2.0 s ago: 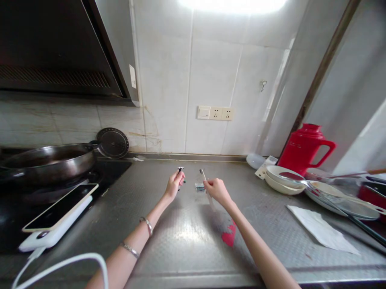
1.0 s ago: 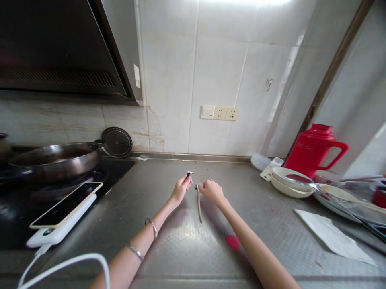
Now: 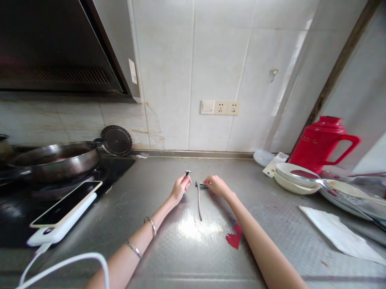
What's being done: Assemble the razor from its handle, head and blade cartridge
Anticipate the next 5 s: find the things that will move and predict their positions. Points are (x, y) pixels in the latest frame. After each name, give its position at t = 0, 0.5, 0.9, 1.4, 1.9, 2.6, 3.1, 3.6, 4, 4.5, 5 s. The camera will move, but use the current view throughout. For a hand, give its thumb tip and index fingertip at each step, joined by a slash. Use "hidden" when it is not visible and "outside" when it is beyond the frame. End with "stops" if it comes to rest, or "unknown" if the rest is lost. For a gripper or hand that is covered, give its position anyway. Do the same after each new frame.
black and silver razor handle: (186, 176) (187, 176) (186, 178) (192, 181) (194, 180) (194, 181) (195, 183) (195, 183) (195, 182) (194, 182) (188, 179)
green razor blade cartridge: (203, 185) (202, 182) (200, 176) (198, 170) (195, 170) (195, 171) (195, 172) (195, 172) (196, 170) (195, 170) (189, 164)
left hand: (190, 176)/(190, 183) (190, 176)/(190, 183) (188, 176)/(191, 178) (198, 184)/(197, 183) (199, 184)/(198, 182) (200, 184)/(198, 183) (200, 185)/(200, 184) (200, 185)/(199, 185) (200, 184)/(199, 184) (199, 182)/(197, 179) (190, 173)/(192, 173)
right hand: (206, 184)/(204, 187) (206, 182)/(204, 184) (205, 176)/(200, 176) (203, 171)/(200, 171) (201, 172)/(197, 172) (201, 173)/(197, 172) (202, 173)/(197, 173) (202, 174)/(197, 174) (203, 173)/(197, 172) (202, 171)/(198, 169) (193, 181)/(194, 188)

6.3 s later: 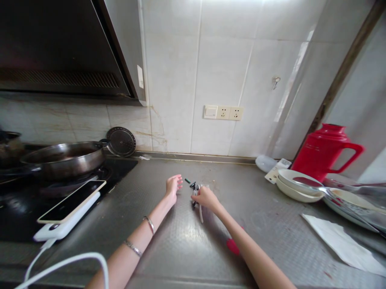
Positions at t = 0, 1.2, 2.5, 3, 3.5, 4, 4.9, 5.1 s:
green razor blade cartridge: (188, 181) (187, 179) (193, 182) (196, 183) (196, 183) (205, 187) stops
left hand: (179, 180)/(181, 176) (189, 182)/(188, 178) (194, 186)/(195, 178) (194, 186)/(196, 180) (193, 185)/(195, 183) (193, 190)/(191, 192) (197, 200)/(192, 202) (195, 199)/(192, 202)
right hand: (194, 197)/(198, 201) (209, 179)/(211, 187) (196, 184)/(195, 184) (198, 181)/(196, 183) (199, 184)/(198, 183) (209, 186)/(208, 186) (210, 183)/(209, 185) (209, 181)/(207, 183)

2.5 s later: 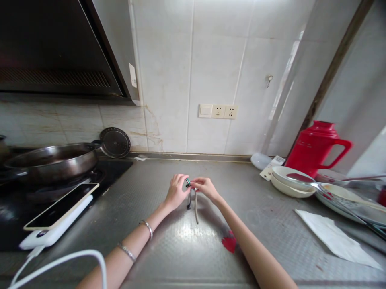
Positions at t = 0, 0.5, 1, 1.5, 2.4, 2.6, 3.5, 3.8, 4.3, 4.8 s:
black and silver razor handle: (190, 197) (190, 197) (190, 197) (190, 197) (191, 194) (190, 193) (203, 182) (238, 185) (251, 194) (253, 195)
beige toothbrush: (196, 206) (196, 206) (196, 206) (196, 206) (196, 206) (196, 206) (196, 206) (196, 206) (197, 204) (205, 196)
green razor blade cartridge: (188, 184) (188, 184) (188, 184) (188, 184) (188, 184) (188, 184) (199, 169) (231, 174) (244, 184) (245, 184)
green razor blade cartridge: (188, 182) (191, 183) (191, 183) (201, 186) stops
left hand: (189, 186)/(190, 178) (189, 186)/(192, 180) (188, 185)/(191, 183) (189, 190)/(186, 192) (193, 200)/(188, 202) (191, 199)/(188, 202) (198, 193)/(193, 197) (198, 200)/(191, 204) (197, 203)/(193, 206) (203, 196)/(201, 200)
right hand: (191, 183)/(190, 184) (193, 181)/(192, 183) (194, 184)/(193, 183) (205, 186)/(204, 185) (206, 182)/(205, 184) (205, 181)/(203, 182) (203, 179)/(202, 180) (238, 184)/(237, 185) (252, 193)/(252, 194) (228, 188)/(227, 188)

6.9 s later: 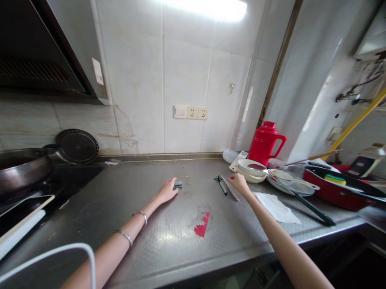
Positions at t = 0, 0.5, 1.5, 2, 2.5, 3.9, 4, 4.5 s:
clear plastic cartridge case: (178, 185) (185, 185) (234, 178) (234, 183) hidden (233, 185) stops
green razor blade cartridge: (178, 185) (185, 186) (234, 179) (234, 183) hidden (233, 185) stops
left hand: (177, 189)/(178, 180) (184, 193)/(184, 179) (158, 183)/(160, 182) (158, 185)/(159, 186) (158, 187)/(160, 188) (139, 188)/(142, 187) (137, 190)/(139, 188) (136, 195)/(138, 191)
right hand: (229, 179)/(228, 182) (208, 188)/(204, 179) (238, 185)/(233, 177) (238, 189)/(232, 180) (227, 184)/(226, 180) (194, 188)/(192, 184) (194, 189)/(191, 186) (194, 188)/(192, 187)

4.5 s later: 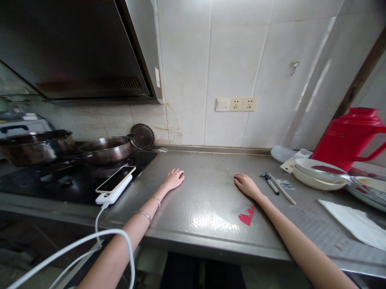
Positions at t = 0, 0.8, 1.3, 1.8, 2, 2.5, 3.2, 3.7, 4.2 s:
black and silver razor handle: (272, 185) (272, 185) (272, 185) (272, 185) (271, 183) (269, 175) (214, 170) (206, 173) (202, 176)
green razor blade cartridge: (263, 176) (263, 176) (263, 176) (263, 176) (263, 174) (260, 169) (209, 162) (203, 163) (201, 166)
left hand: (183, 176)/(184, 173) (183, 176)/(184, 173) (183, 176)/(184, 172) (183, 175)/(183, 172) (183, 175)/(183, 171) (184, 170)/(185, 170) (218, 169)/(216, 175) (209, 172)/(206, 176) (205, 175)/(201, 178)
right hand: (235, 180)/(233, 179) (236, 180)/(232, 179) (236, 180)/(232, 178) (275, 182)/(275, 182) (277, 186)/(276, 185) (271, 182)/(270, 183) (219, 178)/(218, 180) (215, 179)/(216, 184) (216, 181)/(215, 186)

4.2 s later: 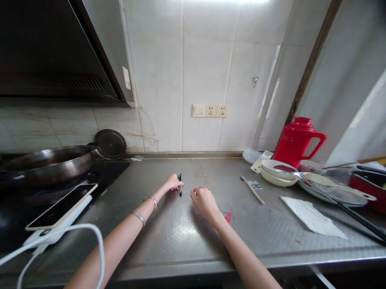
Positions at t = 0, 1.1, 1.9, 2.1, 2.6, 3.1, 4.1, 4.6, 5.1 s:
beige toothbrush: (253, 190) (253, 190) (251, 190) (229, 186) (190, 189) stops
clear plastic cartridge case: (256, 185) (256, 185) (256, 185) (256, 185) (256, 185) (256, 185) (256, 184) (255, 182) (218, 177)
green razor blade cartridge: (256, 185) (256, 185) (256, 185) (256, 185) (256, 185) (256, 185) (255, 184) (255, 183) (218, 178)
left hand: (183, 185)/(179, 189) (183, 186)/(179, 191) (182, 187)/(179, 191) (182, 187)/(179, 191) (182, 185)/(179, 189) (182, 184)/(179, 190) (170, 176)/(170, 181) stops
right hand: (193, 192)/(194, 197) (247, 186)/(251, 189) (248, 188)/(250, 193) (228, 186)/(230, 192) (189, 187)/(191, 189) (196, 184)/(198, 187) (265, 189)/(252, 179) (261, 188)/(251, 177) (222, 183)/(216, 172)

